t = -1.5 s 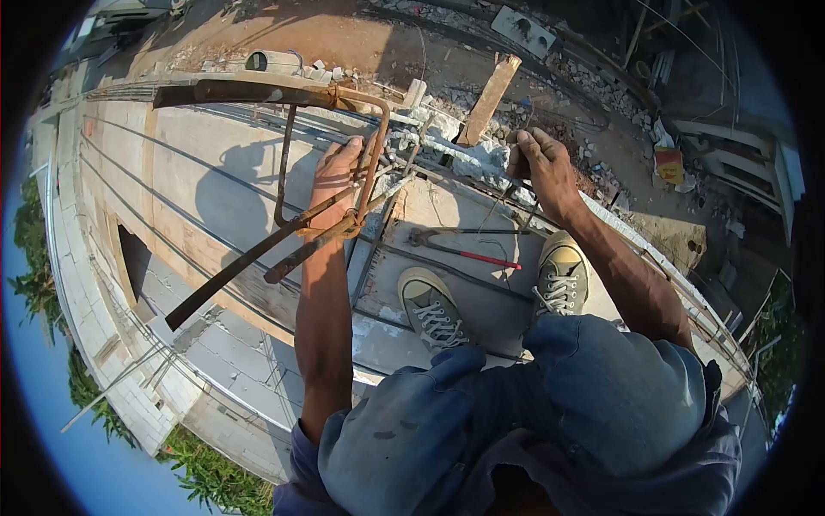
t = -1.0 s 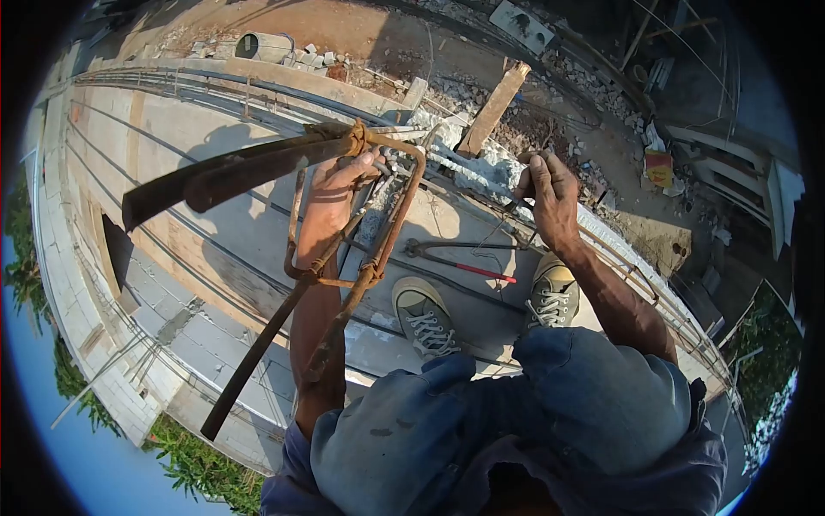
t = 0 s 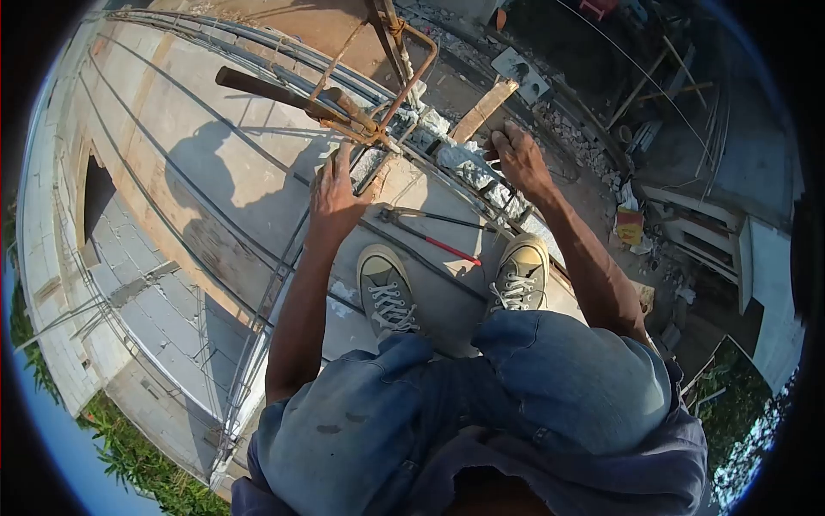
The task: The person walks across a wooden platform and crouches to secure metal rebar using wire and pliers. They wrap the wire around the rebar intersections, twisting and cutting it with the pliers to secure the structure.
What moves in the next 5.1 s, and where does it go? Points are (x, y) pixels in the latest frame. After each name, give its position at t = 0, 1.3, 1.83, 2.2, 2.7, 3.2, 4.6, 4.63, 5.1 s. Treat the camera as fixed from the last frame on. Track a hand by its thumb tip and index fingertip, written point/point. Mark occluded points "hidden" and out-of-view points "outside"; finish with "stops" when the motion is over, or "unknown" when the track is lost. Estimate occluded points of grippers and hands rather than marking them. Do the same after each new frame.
thin tie wire: (505, 204) (499, 152) (367, 230) (396, 216) (392, 198) (384, 172) (378, 99) (375, 99) (309, 110)
left hand: (374, 184)/(344, 144) (336, 150)/(336, 145) (342, 186)/(354, 185) (362, 152)/(370, 147) (364, 145)/(367, 139) (367, 141)/(373, 137) (368, 127)/(366, 120) (364, 125)/(365, 117) (354, 76)/(363, 66)
right hand: (495, 132)/(494, 141) (503, 159)/(501, 170) (366, 210)/(371, 209) (426, 37)/(427, 48) (358, 107)/(360, 114) (359, 109)/(370, 107) (371, 109)/(370, 107) (369, 109)/(369, 108) (363, 114)/(363, 112)

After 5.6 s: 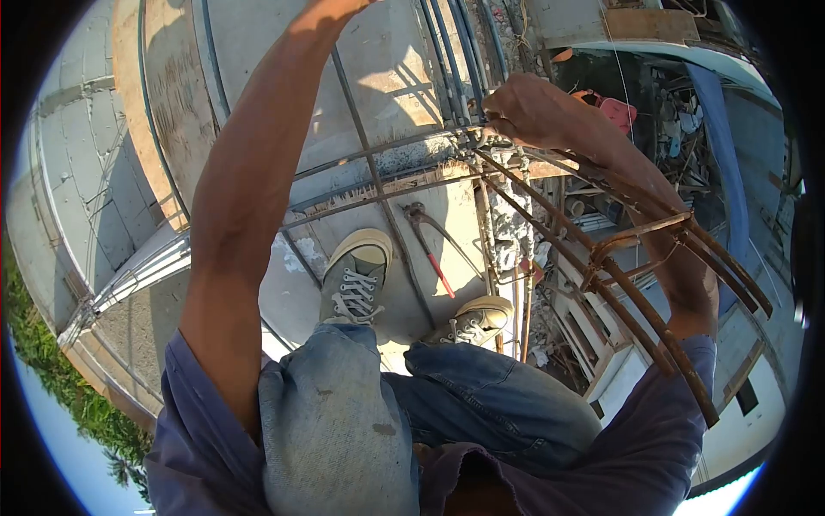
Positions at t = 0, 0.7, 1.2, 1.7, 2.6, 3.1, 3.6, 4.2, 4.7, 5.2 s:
pliers with one red handle: (438, 248) (438, 248) (438, 248) (429, 244) (425, 244) (451, 231) (643, 270) (571, 81) (544, 121) (532, 124)
thin tie wire: (474, 110) (482, 129) hidden hidden hidden hidden hidden (519, 64) stops
left hand: outside (427, 191)/(426, 138) (450, 189)/(444, 127) (450, 187)/(448, 125) (450, 184)/(451, 125) (452, 184)/(453, 124) (453, 183)/(452, 126) (447, 185)/(451, 130) (447, 173)/(450, 126) (450, 186)/(453, 128)
right hand: (493, 121)/(501, 115) (500, 92)/(510, 108) (435, 310)/(448, 282) (410, 294)/(423, 267) (422, 271)/(437, 249) (448, 261)/(459, 238) (648, 286)/(649, 269) (622, 94)/(602, 91) (595, 120)/(572, 120) (578, 116)/(554, 116)

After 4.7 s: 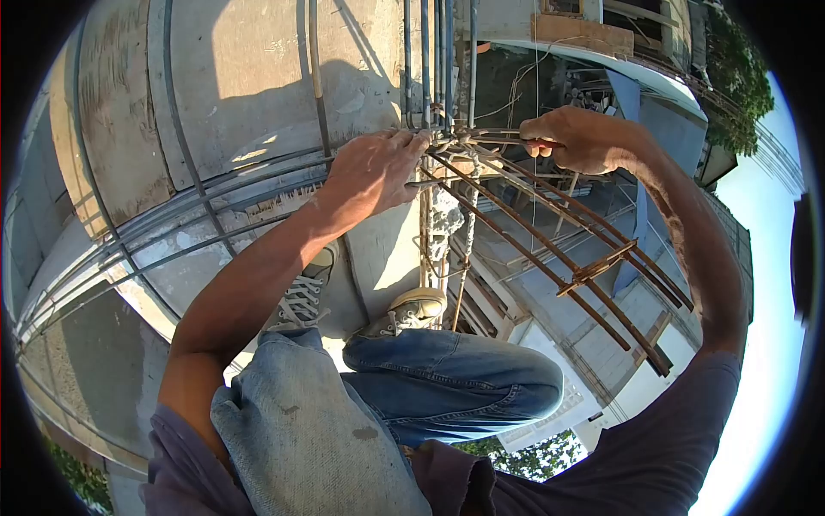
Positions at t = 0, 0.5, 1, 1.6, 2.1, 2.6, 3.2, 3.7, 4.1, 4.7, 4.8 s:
pliers with one red handle: (505, 137) (497, 139) (493, 143) (505, 147) (528, 143) (528, 136) (538, 130) (540, 120) (548, 127) (555, 127) (549, 132)
left hand: (408, 176)/(421, 132) (411, 189)/(422, 134) (410, 188)/(422, 133) (416, 186)/(419, 134) (524, 170)/(519, 156) (524, 165)/(511, 156) (549, 158)/(529, 150) (549, 145)/(535, 119) (561, 172)/(535, 166) (560, 153)/(538, 141) (564, 158)/(539, 148)
right hand: (562, 150)/(539, 146) (552, 147)/(528, 141) (534, 155)/(509, 134) (534, 155)/(547, 155) (548, 185)/(563, 183) (553, 148)/(554, 133) (557, 130)/(542, 106) (566, 106)/(567, 96) (568, 179)/(576, 135) (593, 175)/(596, 154) (579, 131)/(559, 91)

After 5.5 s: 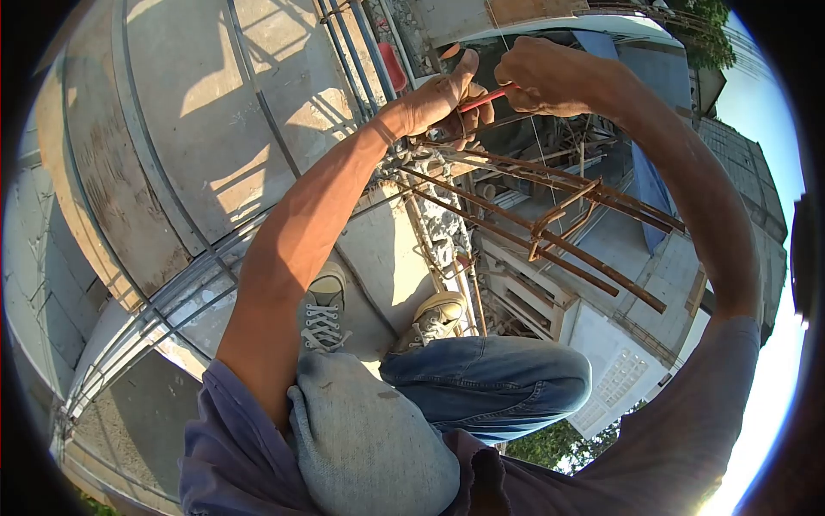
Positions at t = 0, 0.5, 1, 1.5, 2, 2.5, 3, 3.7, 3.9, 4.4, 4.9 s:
pliers with one red handle: (480, 101) (493, 113) (456, 98) (493, 103) (478, 95) (480, 99) (486, 103) (473, 84) (480, 88) (496, 109) (501, 118)
left hand: (470, 58)/(482, 121) (490, 78)/(484, 131) (470, 55)/(472, 127) (503, 130)/(485, 118) (494, 109)/(492, 119) (490, 114)/(496, 122) (484, 96)/(504, 115) (489, 105)/(487, 110) (484, 103)/(491, 120) (495, 122)/(485, 122) (517, 134)/(480, 128)
right hand: (513, 120)/(516, 84) (497, 85)/(516, 87) (494, 97)/(459, 39) (482, 82)/(507, 84) (484, 74)/(514, 66) (500, 86)/(523, 57) (485, 71)/(509, 62) (484, 69)/(496, 43) (521, 94)/(518, 61) (522, 74)/(516, 62) (525, 133)/(539, 131)

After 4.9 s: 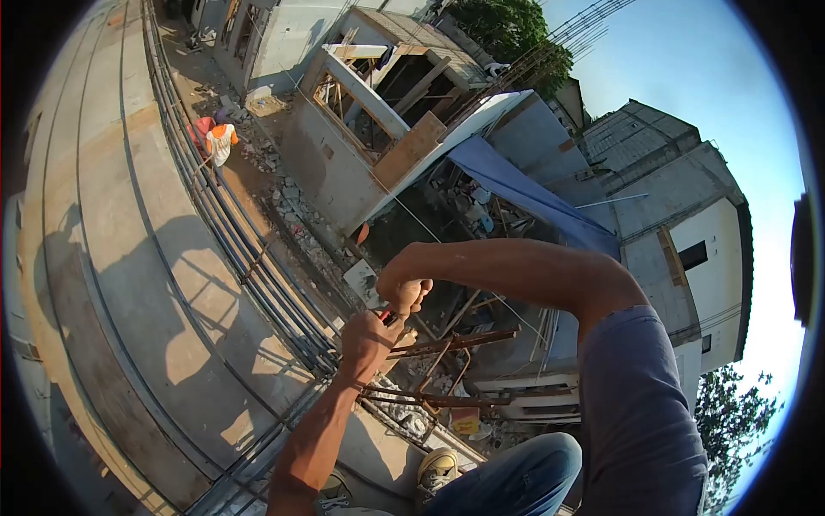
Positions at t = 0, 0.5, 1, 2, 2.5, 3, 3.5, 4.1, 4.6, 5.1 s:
pliers with one red handle: (387, 317) (372, 320) (368, 313) (424, 208) (321, 290) outside outside (408, 494) (420, 453) (414, 461)
thin tie wire: hidden hidden hidden (470, 259) (580, 397) (578, 435) (439, 477) (379, 450) (396, 419) (380, 426)
left hand: (404, 322)/(379, 330) (391, 333)/(389, 329) (384, 332)/(378, 318) (283, 149)/(331, 138) unknown
right hand: (407, 319)/(418, 310) (392, 316)/(397, 303) (382, 314)/(398, 307) (507, 278)/(486, 299) (596, 364)/(580, 367) (605, 383)/(592, 380) (531, 432)/(521, 424) outside/(427, 480) (439, 458)/(427, 455) (427, 463)/(419, 466)

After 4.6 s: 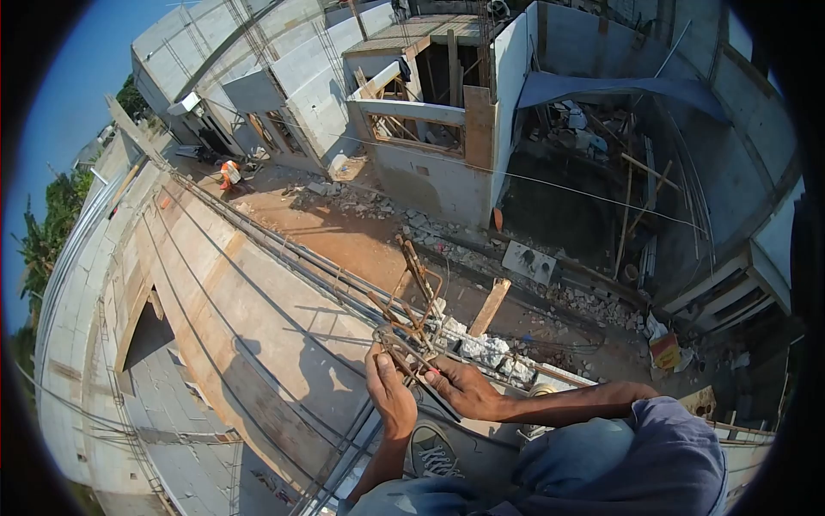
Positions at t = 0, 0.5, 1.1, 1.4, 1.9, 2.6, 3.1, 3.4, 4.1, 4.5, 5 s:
pliers with one red handle: (419, 374) (441, 389) (480, 425) stops
thin tie wire: (376, 342) (401, 359) (310, 347) (357, 363) (476, 284) (416, 276) (405, 245) (425, 254) (417, 301) (419, 300) (417, 308)
left hand: (381, 357)/(378, 344) (401, 379)/(404, 371) (311, 366)/(323, 359) (358, 374)/(371, 366) (342, 351)/(346, 336) (398, 311)/(398, 299) (415, 335)/(403, 309) (417, 334)/(405, 310) (415, 330)/(410, 326) stops
right hand: (430, 375)/(432, 377) (446, 388)/(453, 396) (486, 426)/(486, 424) (440, 386)/(433, 375) (497, 309)/(483, 314) (425, 258)/(415, 265) (416, 285)/(415, 289) (421, 292)/(423, 295) (423, 294)/(426, 295) (422, 292)/(428, 294) (423, 301)/(422, 301)

